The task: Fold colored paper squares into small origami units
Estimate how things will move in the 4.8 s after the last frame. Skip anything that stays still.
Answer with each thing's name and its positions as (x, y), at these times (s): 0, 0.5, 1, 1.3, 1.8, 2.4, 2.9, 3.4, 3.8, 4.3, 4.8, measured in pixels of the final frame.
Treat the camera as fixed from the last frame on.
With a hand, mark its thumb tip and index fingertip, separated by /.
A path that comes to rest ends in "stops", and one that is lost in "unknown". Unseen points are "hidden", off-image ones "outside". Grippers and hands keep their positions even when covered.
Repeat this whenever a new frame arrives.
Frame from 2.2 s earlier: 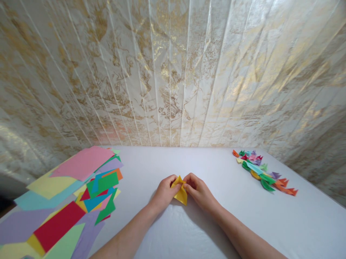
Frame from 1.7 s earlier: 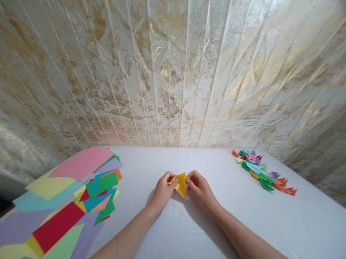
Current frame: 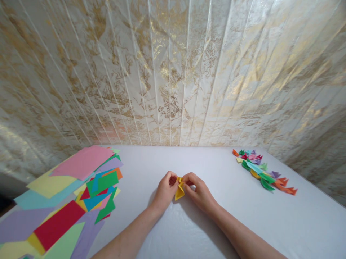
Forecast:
folded yellow origami paper: (180, 189) (185, 180) (184, 178) (183, 179) (183, 178) (182, 177) (181, 178) stops
left hand: (180, 180)/(178, 182) (177, 184)/(186, 179) (180, 181)/(179, 182) (180, 182)/(178, 184) (182, 182)/(181, 183) (181, 183)/(179, 180) (181, 183)/(180, 182) (182, 183)/(183, 185) (183, 180)/(182, 185) (183, 181)/(184, 183) (184, 182)/(186, 185)
right hand: (186, 185)/(183, 186) (188, 177)/(189, 180) (186, 179)/(188, 182) (184, 182)/(187, 184) (185, 182)/(187, 183) (185, 184)/(185, 185) (185, 184)/(185, 185) (186, 185)/(188, 187) stops

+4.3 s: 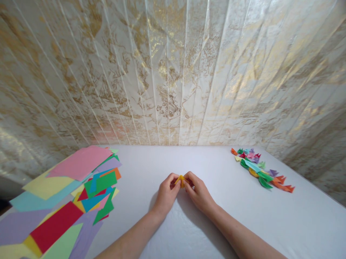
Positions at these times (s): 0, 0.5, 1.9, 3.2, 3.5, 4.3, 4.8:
folded yellow origami paper: (181, 180) (180, 180) (181, 187) (182, 181) (183, 182) (185, 188) (184, 185)
left hand: (182, 180)/(183, 183) (183, 181)/(185, 184) (181, 180)/(180, 183) (179, 177)/(177, 181) (181, 179)/(179, 183) (179, 189)/(185, 188) (184, 200)/(187, 185)
right hand: (184, 181)/(185, 186) (184, 183)/(186, 188) (181, 182)/(183, 186) (182, 181)/(186, 186) (183, 181)/(188, 187) (188, 181)/(186, 183) (191, 188)/(185, 189)

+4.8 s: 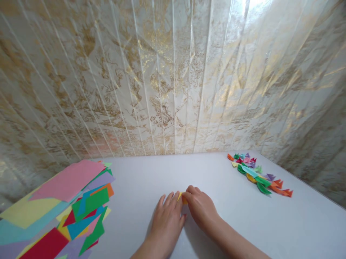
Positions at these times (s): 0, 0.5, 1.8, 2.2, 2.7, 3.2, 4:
left hand: (182, 215)/(185, 198) (181, 209)/(183, 195) (179, 208)/(182, 196) (178, 208)/(179, 200) (178, 208)/(179, 208) (177, 207)/(178, 210) (176, 204)/(178, 206)

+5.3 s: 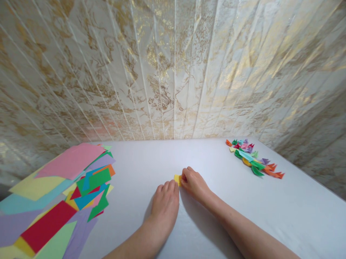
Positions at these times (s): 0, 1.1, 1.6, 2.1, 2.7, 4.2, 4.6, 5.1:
left hand: (171, 195)/(178, 187) (172, 193)/(180, 188) (173, 193)/(179, 191) (168, 188)/(173, 188) (169, 182)/(177, 179) (171, 183)/(178, 182) (175, 183)/(177, 186) (175, 182)/(176, 184)
right hand: (184, 178)/(183, 181) (189, 179)/(182, 182) (188, 187)/(182, 189) (188, 187)/(185, 190) (186, 181)/(180, 180) (190, 187)/(179, 189) stops

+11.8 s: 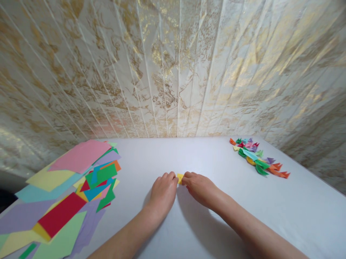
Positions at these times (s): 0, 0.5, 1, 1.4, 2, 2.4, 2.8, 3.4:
right hand: (190, 184)/(183, 187) (190, 183)/(186, 186) (189, 175)/(183, 173) (185, 177)/(180, 175) (183, 174)/(180, 171) (184, 168)/(181, 169) (186, 164)/(183, 167) (186, 164)/(182, 169)

